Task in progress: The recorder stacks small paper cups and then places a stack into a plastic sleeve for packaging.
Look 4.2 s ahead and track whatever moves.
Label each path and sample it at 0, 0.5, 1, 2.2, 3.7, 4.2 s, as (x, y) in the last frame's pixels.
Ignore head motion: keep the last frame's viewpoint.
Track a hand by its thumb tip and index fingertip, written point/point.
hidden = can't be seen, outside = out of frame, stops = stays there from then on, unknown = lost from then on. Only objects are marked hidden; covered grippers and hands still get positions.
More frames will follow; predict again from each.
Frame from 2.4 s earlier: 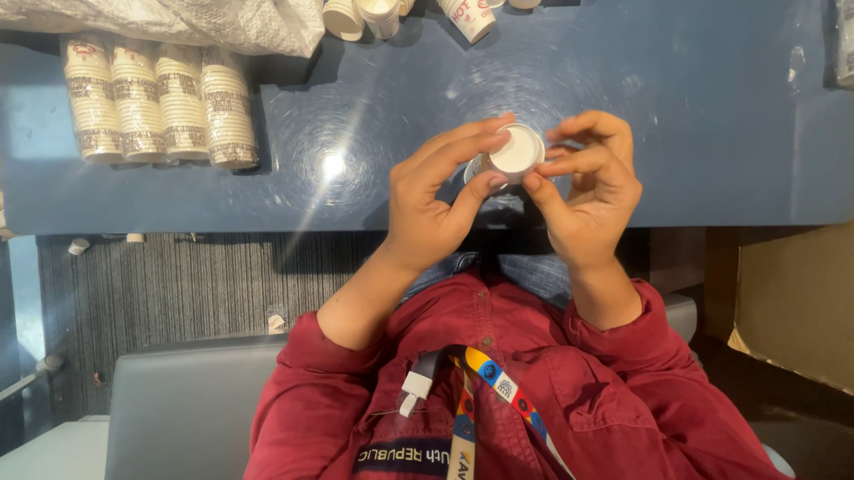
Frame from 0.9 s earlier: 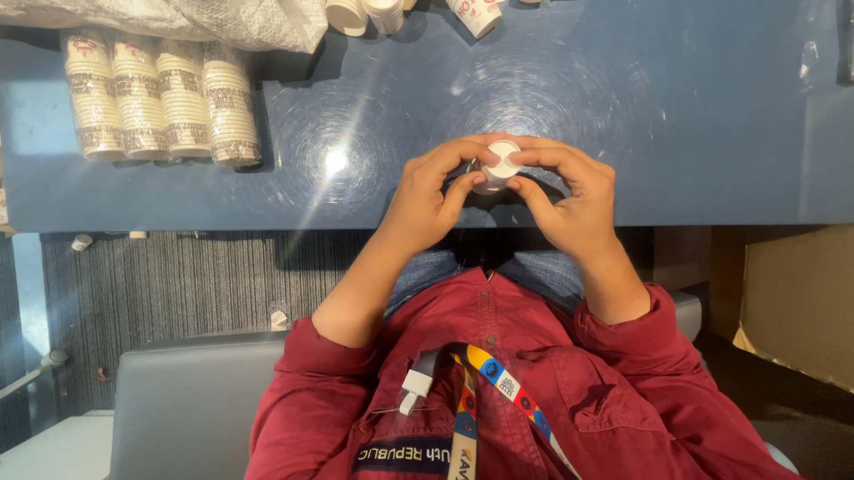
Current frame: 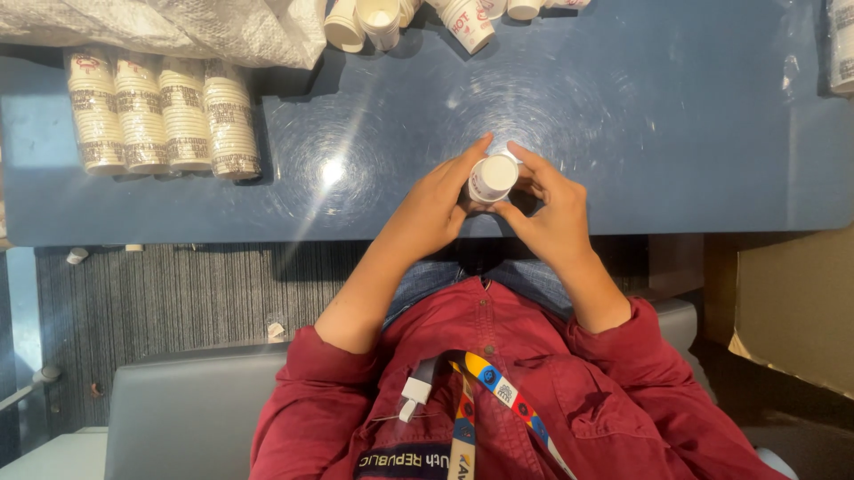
small white paper cup: hidden outside outside (531, 109) (526, 150) (504, 156)
small white paper cup: (523, 7) (523, 7) (523, 7) (439, 91) (420, 48) (420, 48)
left hand: (453, 202)/(488, 135) (463, 199)/(442, 102) (432, 164)/(428, 106) (439, 110)/(418, 85) (514, 170)/(516, 128) (488, 178)/(480, 155)
right hand: (489, 202)/(509, 142) (542, 126)/(576, 46) (549, 25)/outside (506, 133)/(515, 85) (517, 180)/(547, 113) (512, 175)/(514, 146)

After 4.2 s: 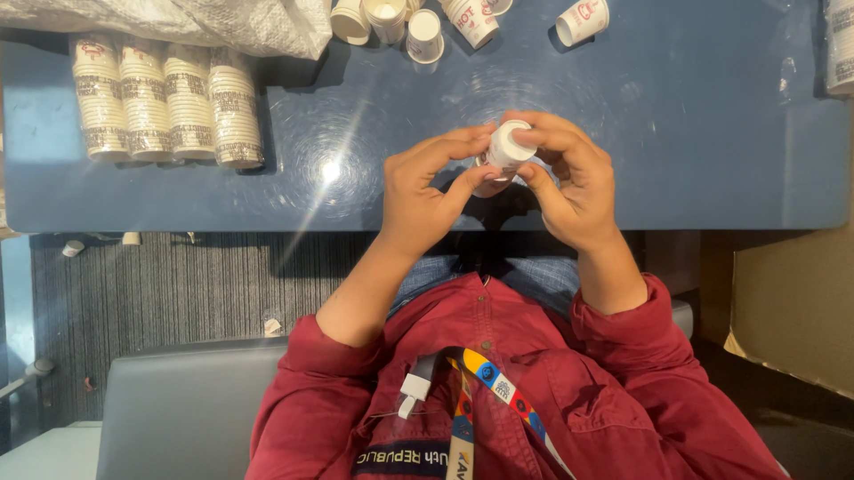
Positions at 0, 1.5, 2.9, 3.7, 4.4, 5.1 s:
small white paper cup: (510, 145) (497, 168) hidden hidden hidden hidden
small white paper cup: (582, 20) (582, 20) (516, 173) (533, 161) (514, 155) (501, 162)
left hand: (493, 168)/(485, 145) (487, 204)/(481, 132) (510, 194)/(501, 156) (509, 183)/(498, 167) (490, 171)/(487, 148) (477, 174)/(491, 156)
right hand: (517, 165)/(520, 136) (504, 208)/(515, 159) (520, 200)/(547, 132) (541, 183)/(557, 134) (524, 169)/(535, 139) (508, 181)/(517, 150)

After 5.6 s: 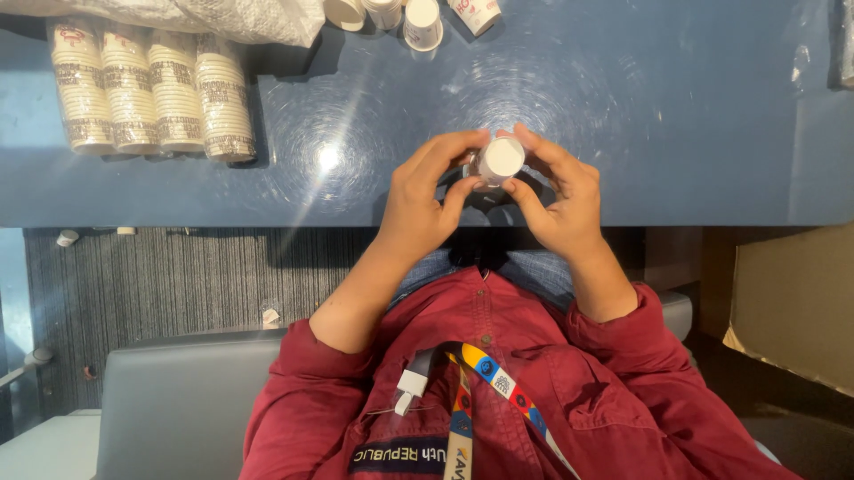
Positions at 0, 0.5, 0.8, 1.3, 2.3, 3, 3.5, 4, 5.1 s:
small white paper cup: (423, 23) (423, 23) (423, 23) (430, 27) (439, 158) (526, 173) (529, 178) (519, 166) (514, 154)
left hand: (477, 178)/(482, 138) (470, 186)/(475, 146) (437, 128)/(439, 68) (435, 78)/(435, 36) (431, 124)/(455, 130) (515, 192)/(508, 132) (495, 183)/(498, 169) (496, 181)/(480, 153) (485, 164)/(500, 136)
right hand: (503, 180)/(513, 137) (484, 193)/(492, 145) (501, 205)/(513, 115) (534, 163)/(540, 105) (594, 164)/(613, 156) (535, 196)/(555, 149) (557, 190)/(556, 154) (551, 181)/(560, 156) (517, 169)/(538, 137)

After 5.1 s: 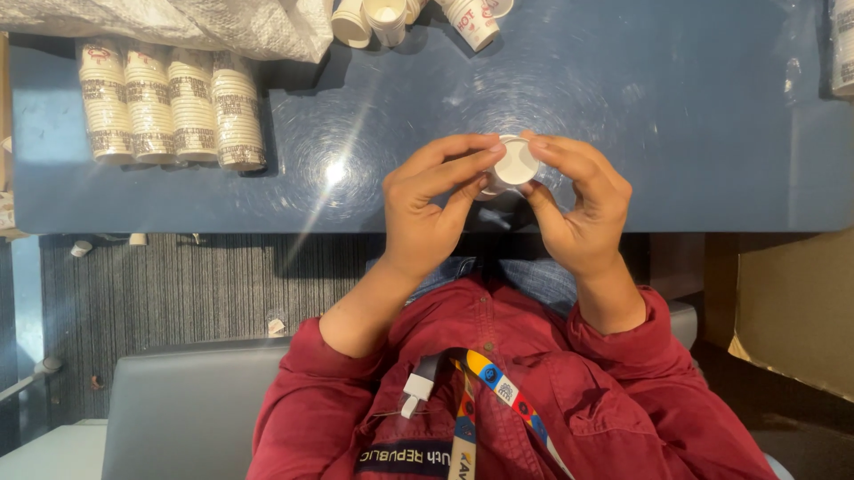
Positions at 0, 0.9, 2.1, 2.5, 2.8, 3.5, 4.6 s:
small white paper cup: (514, 163) (504, 170) (497, 161) stops
small white paper cup: (476, 25) (476, 25) (476, 25) (476, 25) outside (481, 20) (535, 47)
small white paper cup: hidden hidden hidden hidden hidden (464, 32) (439, 41)
short stack of white paper cups: (464, 11) (464, 11) (464, 11) (464, 11) (464, 11) (454, 27) (436, 50)
left hand: (486, 173)/(500, 146) (481, 179)/(494, 157) (470, 199)/(478, 140) (453, 87)/outside (448, 38)/(428, 24) (472, 67)/(463, 4) (481, 75)/(469, 32)
right hand: (518, 178)/(536, 146) (508, 191)/(523, 158) (487, 202)/(502, 144) (503, 90)/(515, 29) (459, 35)/outside (476, 42)/(489, 4) (538, 60)/(568, 13)

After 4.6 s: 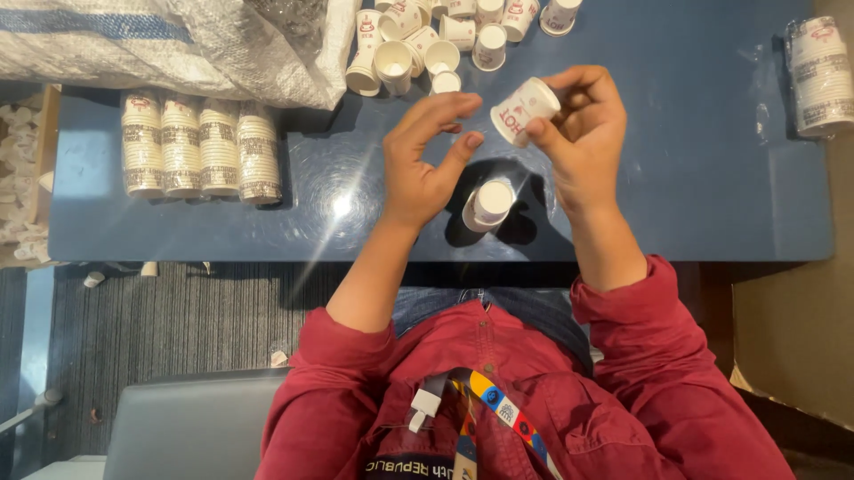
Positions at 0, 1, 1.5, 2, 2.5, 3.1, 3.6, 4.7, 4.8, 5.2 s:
small white paper cup: (524, 111) (519, 180) (502, 204) (500, 201) (499, 203) (495, 211) (490, 203) stops
small white paper cup: (446, 85) (446, 85) (446, 85) (446, 85) (446, 85) (446, 85) (446, 85) (456, 119) (463, 113) (489, 94)
short stack of white paper cups: (446, 91) (446, 91) (446, 91) (446, 91) (446, 91) (446, 91) (446, 91) (449, 128) (448, 128) (425, 106)
left hand: (480, 130)/(469, 95) (495, 196)/(496, 155) (483, 215)/(490, 184) (484, 215)/(492, 185) (481, 215)/(489, 188) (478, 225)/(486, 202) (478, 236)/(487, 180) (459, 146)/(451, 98) (464, 142)/(447, 100) (446, 127)/(410, 85)
right hand: (529, 117)/(553, 79) (531, 196)/(549, 154) (511, 220)/(523, 187) (510, 219)/(521, 190) (508, 220)/(519, 191) (507, 228)/(513, 201) (496, 241)/(523, 192) (457, 141)/(459, 97) (464, 133)/(468, 91) (482, 110)/(506, 62)

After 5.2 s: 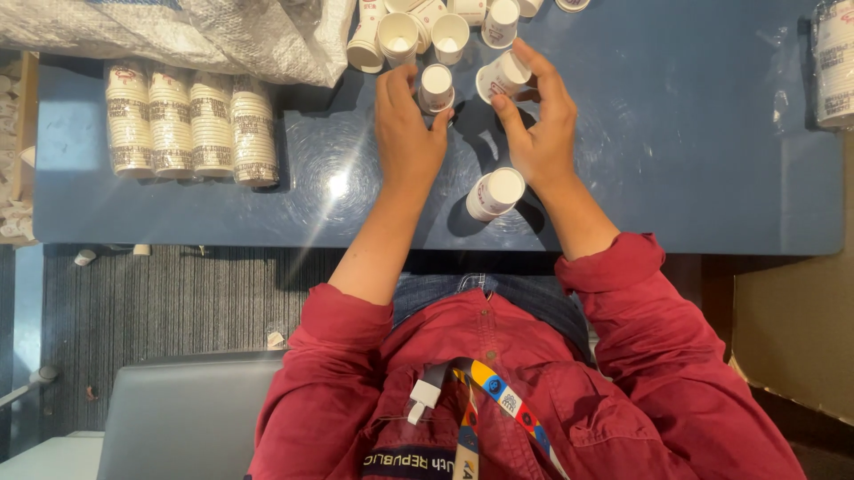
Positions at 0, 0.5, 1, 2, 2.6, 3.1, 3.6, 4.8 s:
small white paper cup: (503, 76) (493, 89) (528, 126) (519, 186) (516, 189) (511, 193) (505, 201) (501, 187)
left hand: (453, 111)/(417, 65) (451, 111)/(432, 109) (491, 149)/(484, 112) (514, 204)/(509, 151) (501, 204)/(511, 176) (494, 206)/(503, 178) (485, 216)/(500, 184) (454, 111)/(425, 62)
right hand: (493, 93)/(520, 42) (476, 108)/(504, 58) (526, 150)/(549, 92) (534, 204)/(551, 169) (520, 206)/(535, 182) (515, 208)/(528, 182) (510, 216)/(520, 193) (462, 114)/(468, 47)

